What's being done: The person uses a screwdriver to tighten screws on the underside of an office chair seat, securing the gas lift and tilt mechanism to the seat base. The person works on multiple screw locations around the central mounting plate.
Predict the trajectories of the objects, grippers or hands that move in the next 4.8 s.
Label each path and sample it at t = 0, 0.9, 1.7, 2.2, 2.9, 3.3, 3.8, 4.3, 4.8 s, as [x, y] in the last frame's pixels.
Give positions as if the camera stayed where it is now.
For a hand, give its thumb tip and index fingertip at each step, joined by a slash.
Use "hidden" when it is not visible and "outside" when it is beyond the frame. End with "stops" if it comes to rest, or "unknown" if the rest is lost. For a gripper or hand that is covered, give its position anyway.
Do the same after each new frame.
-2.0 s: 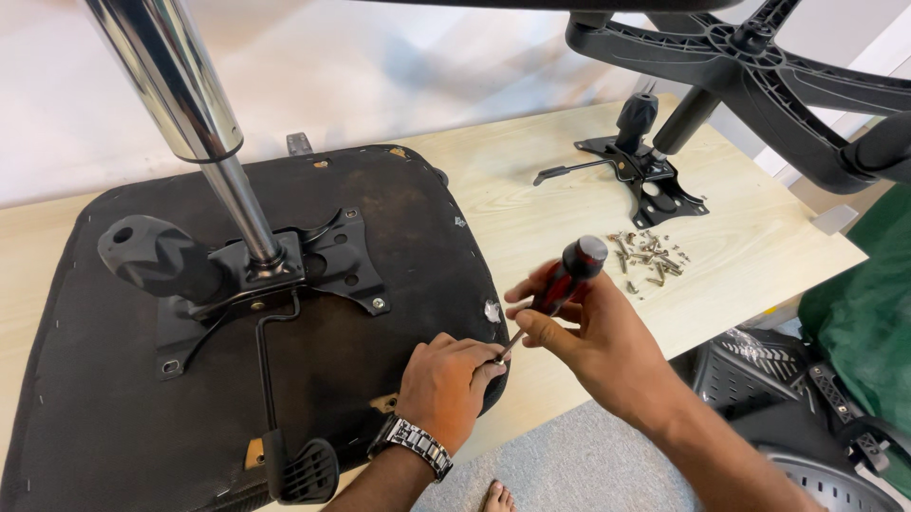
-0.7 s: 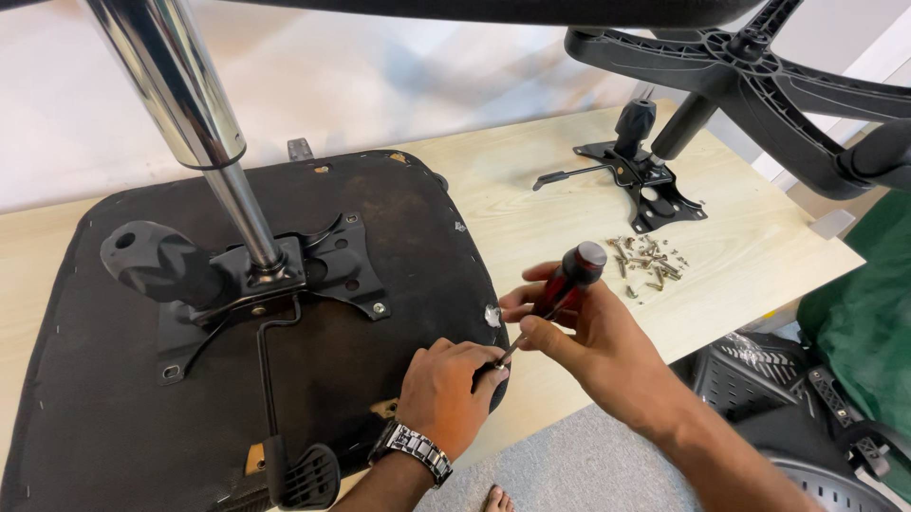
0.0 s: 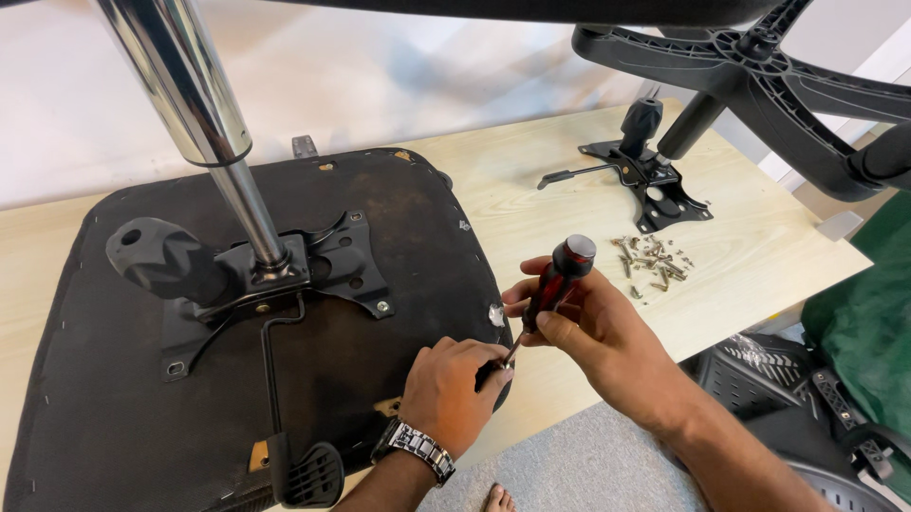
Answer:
right hand: [538, 315]/[524, 269] [525, 326]/[529, 297] [525, 324]/[535, 289] [528, 319]/[536, 301] [539, 310]/[528, 271] [528, 313]/[534, 283] [527, 320]/[531, 287] [517, 320]/[528, 298] [532, 318]/[522, 289]

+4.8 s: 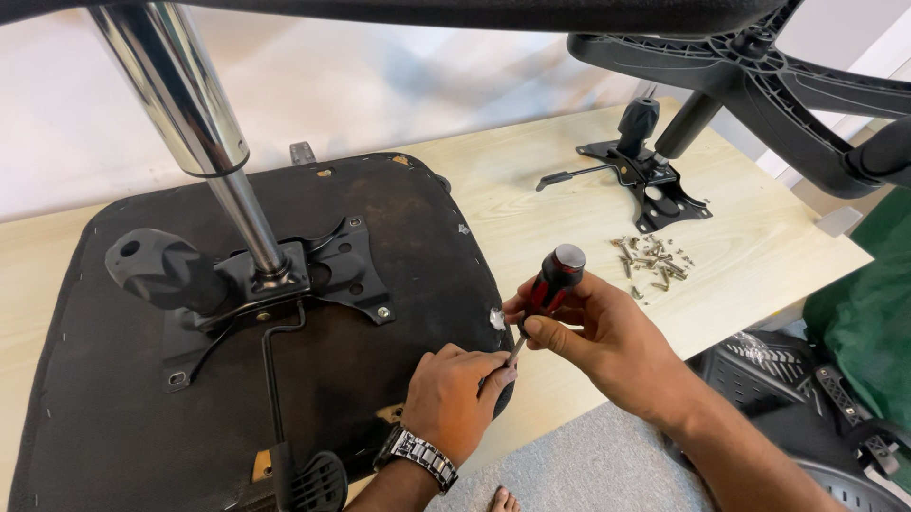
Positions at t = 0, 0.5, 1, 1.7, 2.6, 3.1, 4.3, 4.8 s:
right hand: [528, 326]/[518, 296] [531, 327]/[514, 287] [529, 321]/[519, 287] [522, 330]/[518, 314] [529, 330]/[519, 302] [522, 328]/[515, 299] [513, 328]/[519, 305] [514, 335]/[516, 321]

